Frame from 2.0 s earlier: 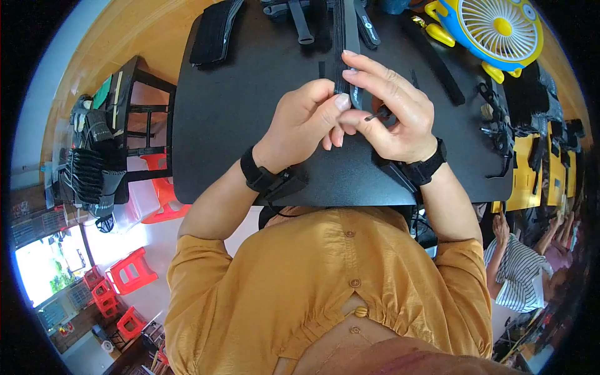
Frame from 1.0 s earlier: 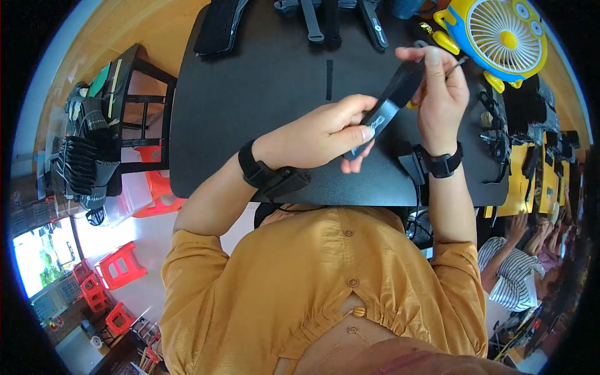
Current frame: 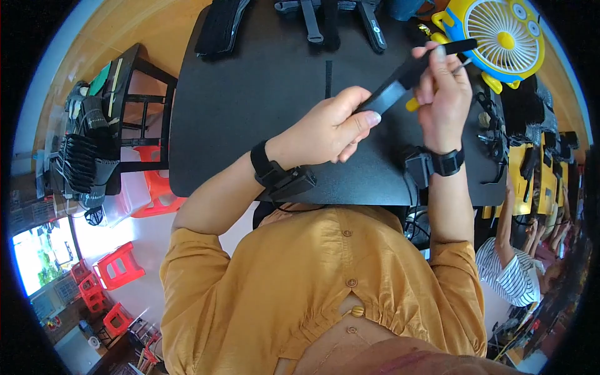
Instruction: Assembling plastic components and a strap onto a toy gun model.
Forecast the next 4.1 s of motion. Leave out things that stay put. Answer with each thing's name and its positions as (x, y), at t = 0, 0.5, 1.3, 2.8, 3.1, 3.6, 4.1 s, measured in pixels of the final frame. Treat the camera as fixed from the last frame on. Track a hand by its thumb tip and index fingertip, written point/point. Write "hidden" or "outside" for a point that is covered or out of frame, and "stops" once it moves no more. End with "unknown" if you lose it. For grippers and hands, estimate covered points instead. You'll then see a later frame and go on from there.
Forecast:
bundle of grey hook-and-loop straps: (377, 103) (340, 109) (314, 95) (309, 54) (306, 53) (304, 52) (297, 53)
grey strap with white logo: (422, 64) (372, 96) (398, 77) (361, 71) (365, 73) stops
yellow-handled screwdriver: (427, 92) (407, 99) (430, 93) (434, 78) stops
left hand: (375, 116)/(374, 113) (368, 111)/(366, 109) (342, 63)/(354, 77) (327, 66)/(315, 68) (321, 65)/(310, 69) (320, 66)/(310, 68) (318, 62)/(309, 63)
right hand: (442, 51)/(429, 51) (406, 58)/(391, 61) (441, 55)/(421, 48) (411, 76)/(413, 76) (416, 79)/(416, 82) (418, 76)/(418, 80) (423, 77)/(422, 73)

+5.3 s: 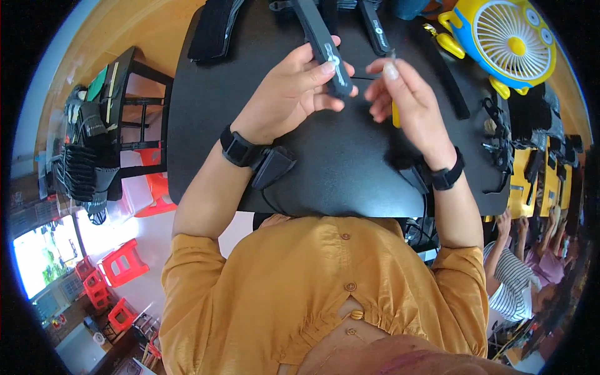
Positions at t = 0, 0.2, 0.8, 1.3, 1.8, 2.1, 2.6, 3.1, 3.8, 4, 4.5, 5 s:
bundle of grey hook-and-loop straps: (315, 30) (308, 28) (302, 31) (294, 46) (290, 29) (291, 30) (296, 28) (293, 28) (288, 32) (290, 37) (283, 33) (317, 42)
yellow-handled screwdriver: (395, 94) (357, 91) (358, 90) hidden hidden hidden hidden hidden (363, 82) (363, 83) (362, 86) (397, 110)
left hand: (326, 60)/(339, 45) (324, 63)/(339, 53) (322, 61)/(341, 64) (327, 66)/(344, 80) (335, 68)/(345, 91) (329, 64)/(341, 91) (333, 66)/(330, 106) (331, 65)/(325, 106) (341, 75)/(335, 109) (343, 78)/(336, 112) (345, 84)/(336, 123) (352, 100)/(327, 140)
right hand: (394, 68)/(372, 72) (363, 97)/(356, 94) (369, 99)/(363, 86) (376, 97)/(352, 69) (375, 103)/(349, 69) (373, 104)/(345, 73) (376, 101)/(345, 70) (369, 95)/(346, 68) (376, 95)/(357, 70) (376, 101)/(349, 69) (367, 98)/(351, 72) (366, 109)/(360, 92)

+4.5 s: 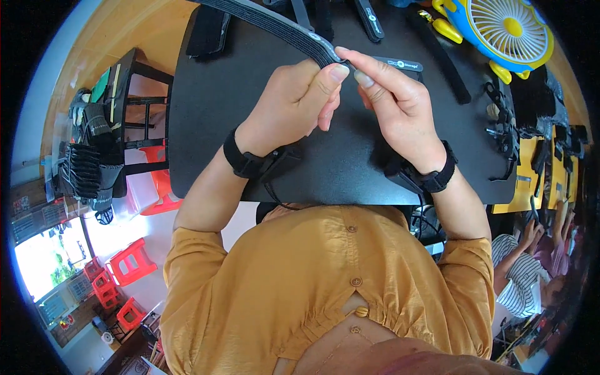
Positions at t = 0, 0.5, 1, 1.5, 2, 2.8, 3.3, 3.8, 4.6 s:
bundle of grey hook-and-loop straps: (272, 22) (304, 28) (304, 29) (295, 29) (313, 25) (340, 61) (362, 127) (350, 135) (319, 134)
grey strap with white logo: hidden hidden hidden hidden hidden (353, 135) (389, 111) (405, 121) (373, 142)
yellow-handled screwdriver: (354, 69) (390, 90) (390, 91) (392, 73) (397, 92) (409, 134) (404, 151) (418, 172) (414, 149)
left hand: (337, 68)/(331, 108) (342, 82)/(322, 124) (344, 78)/(321, 118) (355, 87)/(331, 120) (351, 97)/(314, 131) (356, 122)/(363, 86) (365, 173)/(363, 161) (384, 148)/(386, 124) (337, 161)/(341, 140)
right hand: (361, 82)/(342, 55) (359, 91)/(351, 74) (359, 86)/(354, 75) (367, 74)/(366, 71) (358, 106)/(363, 96) (369, 130)/(372, 128) (407, 93)/(409, 107) (428, 116)/(403, 123) (419, 102)/(399, 108)

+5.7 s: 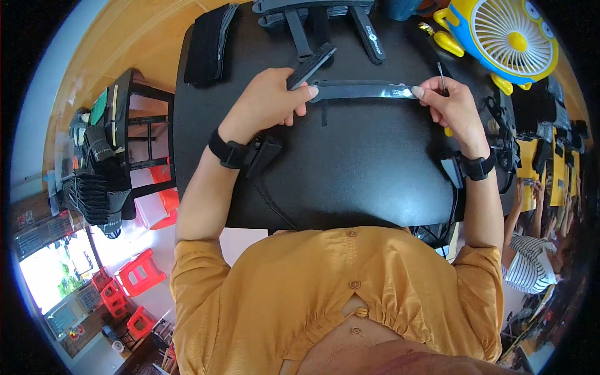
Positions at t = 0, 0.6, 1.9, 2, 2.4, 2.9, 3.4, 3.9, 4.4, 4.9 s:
right hand: (417, 90)/(420, 91) (424, 95)/(426, 102) (425, 94)/(425, 102) (425, 94)/(425, 102) (425, 94)/(425, 102) (423, 92)/(425, 101) (424, 92)/(425, 100) (424, 92)/(425, 100) (424, 92)/(426, 99) (430, 89)/(430, 90)

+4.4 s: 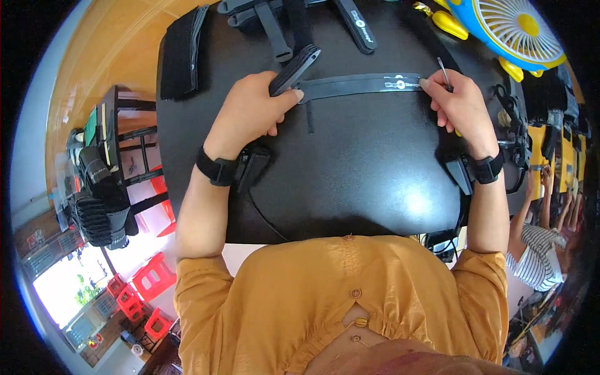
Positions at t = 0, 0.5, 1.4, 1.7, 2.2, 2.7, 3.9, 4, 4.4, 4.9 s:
bundle of grey hook-and-loop straps: (287, 76) (280, 75) (276, 73) (294, 83) (284, 73) (304, 82) (305, 88) (288, 82) (287, 68) (287, 61)
yellow-handled screwdriver: (449, 88) (454, 85) (445, 90) (443, 88) (437, 77) (439, 80) stops
left hand: (299, 94)/(282, 102) (297, 92)/(282, 96) (293, 91)/(288, 83) (297, 94)/(287, 75) (299, 94)/(284, 81) (302, 96)/(292, 79) (307, 108)/(298, 84) (303, 101)/(292, 86) (299, 86)/(292, 78) (298, 80)/(286, 83)
right hand: (425, 83)/(428, 91) (432, 79)/(432, 79) (422, 89)/(423, 77) (423, 88)/(425, 76) (417, 85)/(420, 79) (418, 84)/(421, 79) stops

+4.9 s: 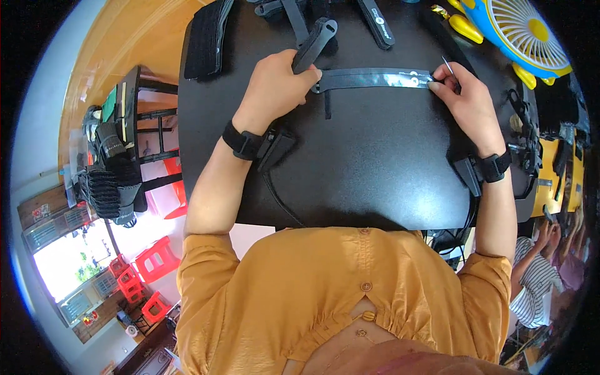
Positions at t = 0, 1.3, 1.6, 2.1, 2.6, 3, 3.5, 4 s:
bundle of grey hook-and-loop straps: (308, 53) (288, 52) (290, 58) (295, 60) (292, 61) (386, 71) (424, 59) (422, 52)
grey strap with white logo: (374, 81) (371, 78) (374, 78) (373, 78) (374, 79) (399, 80) (421, 76) (396, 76)
yellow-handled screwdriver: (457, 82) (456, 82) (460, 81) (481, 78) (469, 79) (455, 76) (463, 114) (462, 114)
left hand: (317, 71)/(305, 73) (309, 64)/(299, 65) (307, 70)/(299, 72) (311, 79)/(301, 78) (309, 80)/(298, 78) (388, 89)/(370, 69) (421, 78)/(415, 61) (422, 73)/(404, 60)
right hand: (437, 84)/(439, 76) (437, 83)/(438, 75) (442, 78)/(443, 72) (460, 66)/(459, 65) (453, 74)/(452, 70) (439, 74)/(440, 73) (434, 68)/(437, 68) (432, 67)/(435, 75)

